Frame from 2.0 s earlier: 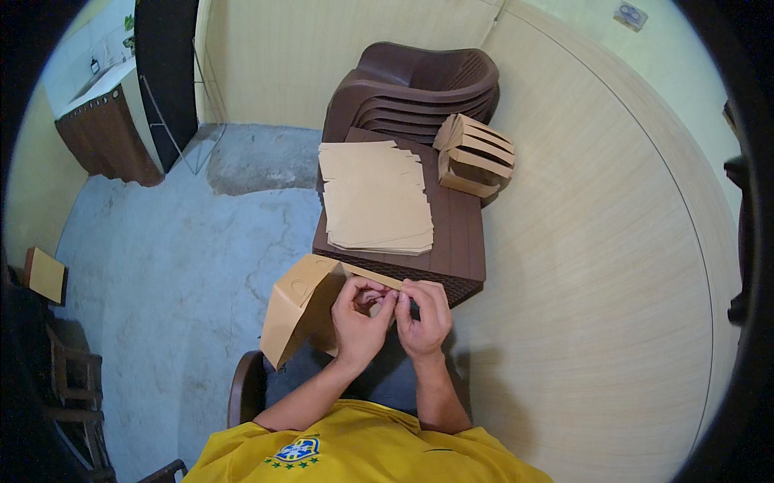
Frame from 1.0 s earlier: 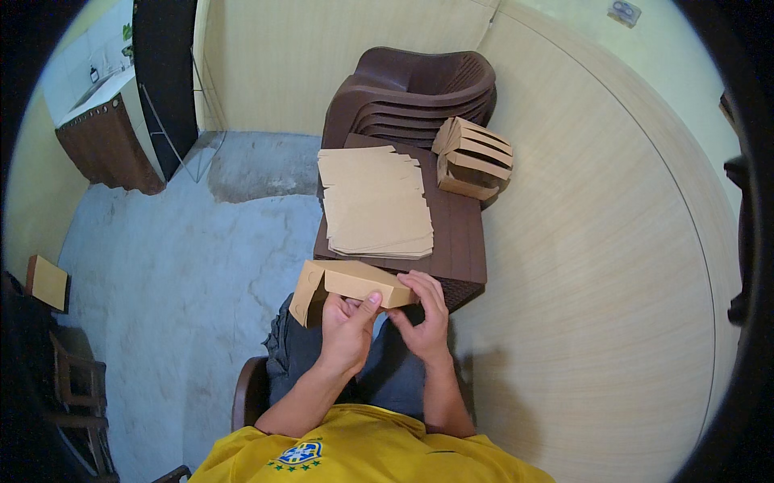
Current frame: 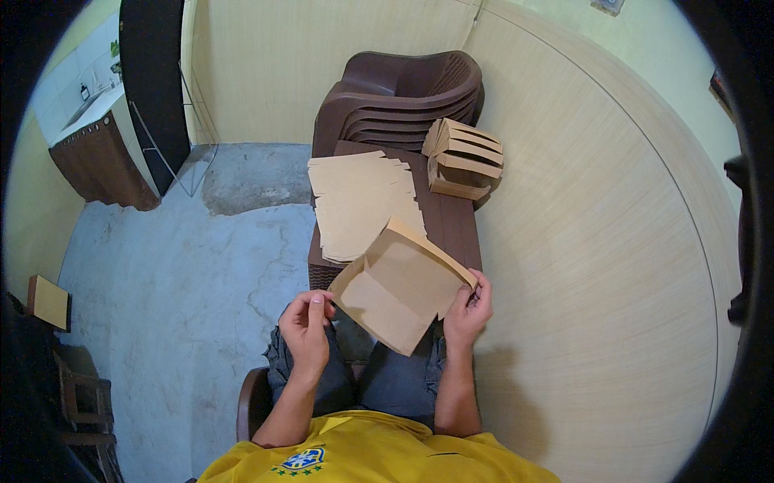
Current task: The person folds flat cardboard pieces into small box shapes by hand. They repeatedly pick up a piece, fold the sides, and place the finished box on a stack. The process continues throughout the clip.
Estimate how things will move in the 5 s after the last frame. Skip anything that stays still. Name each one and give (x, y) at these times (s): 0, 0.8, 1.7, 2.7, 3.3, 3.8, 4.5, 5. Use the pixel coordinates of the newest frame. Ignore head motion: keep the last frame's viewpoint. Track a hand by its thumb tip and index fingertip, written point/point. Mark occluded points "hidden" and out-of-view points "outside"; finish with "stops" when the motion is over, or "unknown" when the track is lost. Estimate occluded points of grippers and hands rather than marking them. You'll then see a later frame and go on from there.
brown cardboard clamshell box: (397, 285) (382, 356) (369, 322) (373, 307) (391, 215) (396, 186) (393, 189) (394, 200)
stack of folded cardboard boxes: (463, 158) (463, 158) (463, 158) (463, 158) (463, 158) (465, 158) (439, 146) (418, 160)
left hand: (319, 294)/(332, 292) (358, 357)/(335, 298) (347, 339)/(348, 293) (350, 313)/(356, 295) (349, 229)/(340, 192) (370, 198)/(354, 168) (381, 196)/(381, 176) (383, 197)/(369, 169)
right hand: (467, 283)/(469, 271) (424, 301)/(418, 292) (402, 337)/(399, 297) (406, 307)/(398, 296) (425, 213)/(422, 196) (451, 200)/(450, 190) (443, 206)/(436, 196) (432, 217)/(423, 208)

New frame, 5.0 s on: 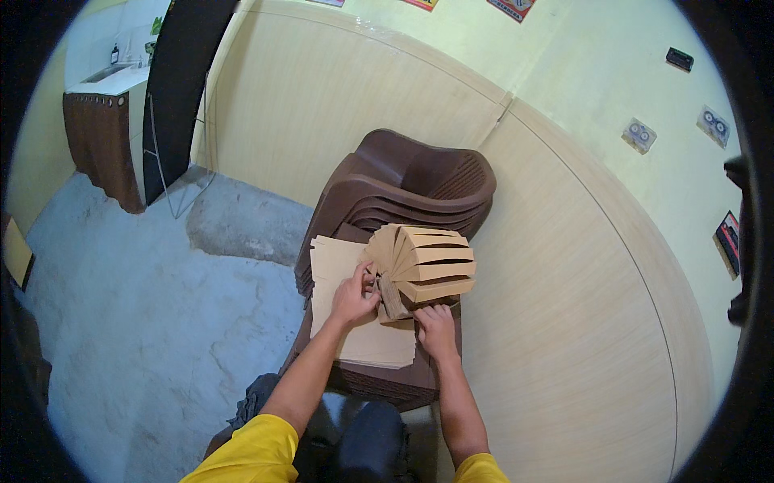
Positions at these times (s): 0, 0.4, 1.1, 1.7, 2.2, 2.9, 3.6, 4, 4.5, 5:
stack of folded cardboard boxes: (421, 266) (419, 269) (420, 275) (466, 271) stops
pile of flat cardboard blanks: (363, 332) (363, 332) (363, 332) (363, 332) (371, 310) stops
left hand: (377, 294)/(369, 262) (375, 292)/(369, 265) (373, 284)/(368, 263) (372, 291)/(371, 278) (371, 305)/(372, 281) (318, 320)/(308, 289) (334, 355)/(314, 295) (332, 355)/(320, 309) stops
right hand: (422, 324)/(415, 314) (410, 322)/(408, 318) (415, 325)/(416, 318) (456, 311)/(455, 301) (384, 336)/(406, 316) (398, 336)/(407, 329) (386, 335)/(405, 323) (393, 340)/(406, 328) (404, 344)/(409, 333) (407, 351)/(407, 338)

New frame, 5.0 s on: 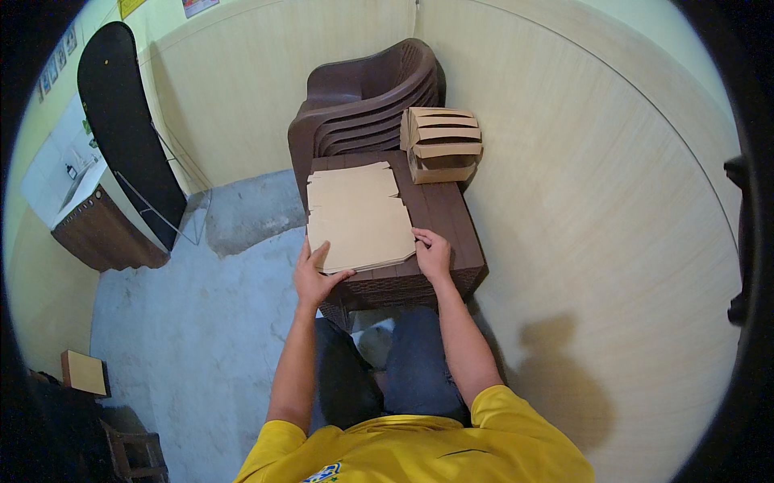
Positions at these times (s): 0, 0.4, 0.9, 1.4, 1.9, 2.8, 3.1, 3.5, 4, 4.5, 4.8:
pile of flat cardboard blanks: (359, 219) (358, 215) (357, 214) (351, 215) (328, 242) stops
left hand: (352, 273)/(324, 244) (352, 269)/(308, 233) (349, 271)/(309, 239) (345, 268)/(309, 243) (344, 266)/(329, 243) (345, 240)/(344, 241) (350, 233)/(347, 231) (346, 229)/(343, 221) (343, 238)/(345, 232) (341, 240)/(345, 234) (343, 247)/(345, 238)
right hand: (419, 243)/(415, 231) (411, 249)/(413, 228) (409, 255)/(413, 234) (406, 260)/(411, 240) (397, 257)/(396, 244) (381, 237)/(382, 234) (376, 225)/(381, 222) (378, 229)/(384, 220) (342, 241)/(347, 238) (403, 235)/(414, 233) (374, 246)/(379, 238)

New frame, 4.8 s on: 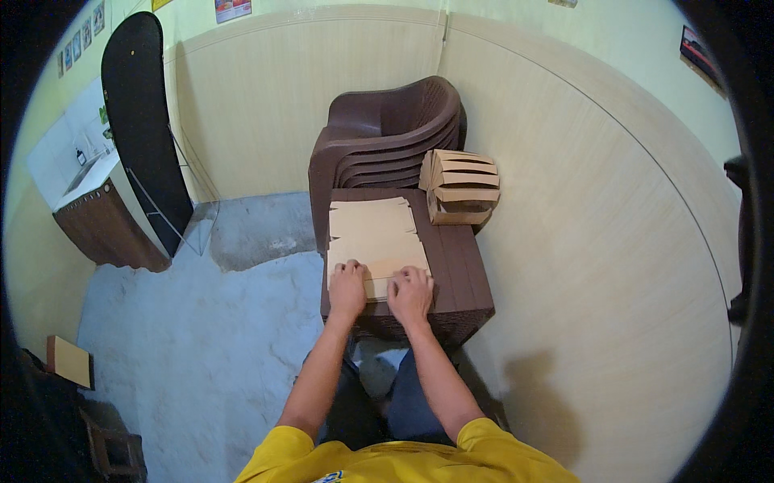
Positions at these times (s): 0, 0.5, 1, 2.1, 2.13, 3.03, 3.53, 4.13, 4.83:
flat die-cut cardboard sheet: (375, 239) (355, 245) (337, 274) (333, 277) (333, 277) (334, 269) (341, 271) stops
left hand: (360, 279)/(362, 271) (379, 295)/(374, 293) (395, 299)/(386, 290) unknown
right hand: (390, 281)/(395, 273) (387, 277)/(397, 258) (387, 260)/(407, 241) (386, 244)/(399, 245) (387, 246)/(398, 246) (396, 312)/(386, 284) (412, 305)/(410, 290) (403, 285)/(417, 277) (407, 288)/(418, 284)

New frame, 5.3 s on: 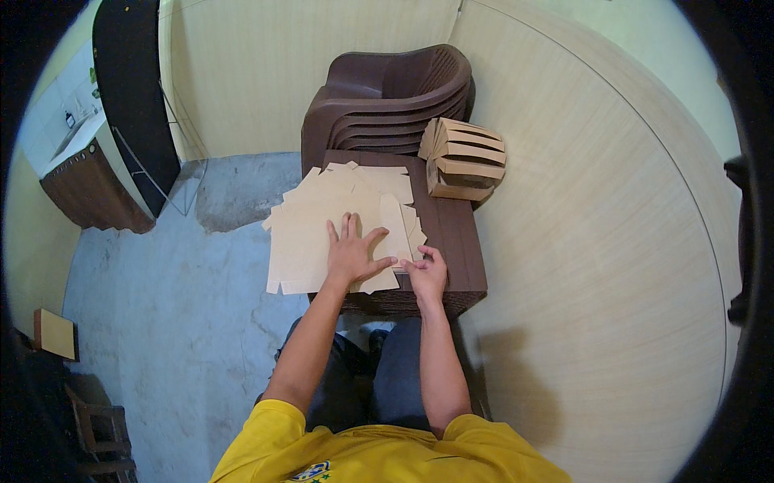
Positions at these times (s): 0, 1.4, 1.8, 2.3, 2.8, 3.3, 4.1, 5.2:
flat die-cut cardboard sheet: (327, 243) (329, 240) (335, 233) (342, 239) (342, 242) (341, 241) (342, 237) (361, 255)
right hand: (398, 263)/(417, 251) (406, 266)/(417, 243) (411, 230)/(420, 221) (415, 237)/(418, 227) (419, 238)/(418, 233) (409, 237)/(419, 234) (428, 240)/(421, 234) (415, 300)/(410, 277)

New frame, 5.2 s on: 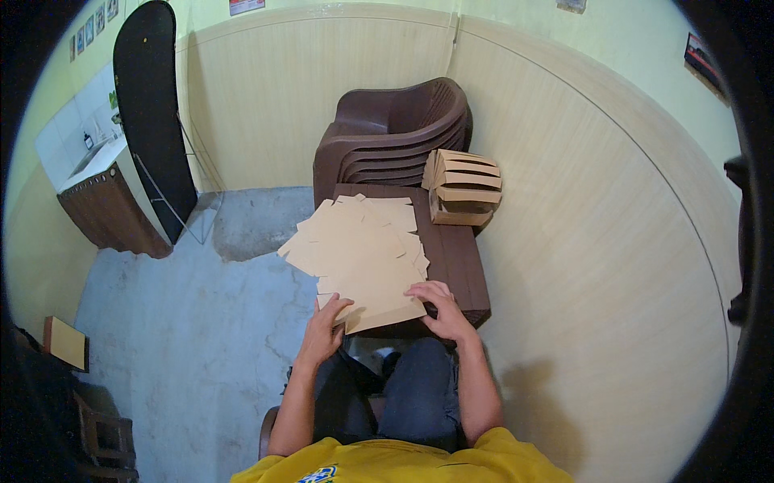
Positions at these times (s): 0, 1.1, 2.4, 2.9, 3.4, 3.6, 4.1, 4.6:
left hand: (343, 323)/(350, 305) (345, 302)/(340, 290) (362, 296)/(354, 285) (379, 278)/(376, 254) (377, 279)/(377, 257) (368, 267)/(362, 245) (380, 270)/(391, 266) (379, 298)/(370, 279)
right hand: (420, 318)/(414, 297) (412, 289)/(404, 281) (400, 260)/(419, 248) (386, 280)/(401, 281) (395, 246)/(406, 251) (393, 258)/(402, 260) (415, 268)/(401, 269) (455, 271)/(465, 262)

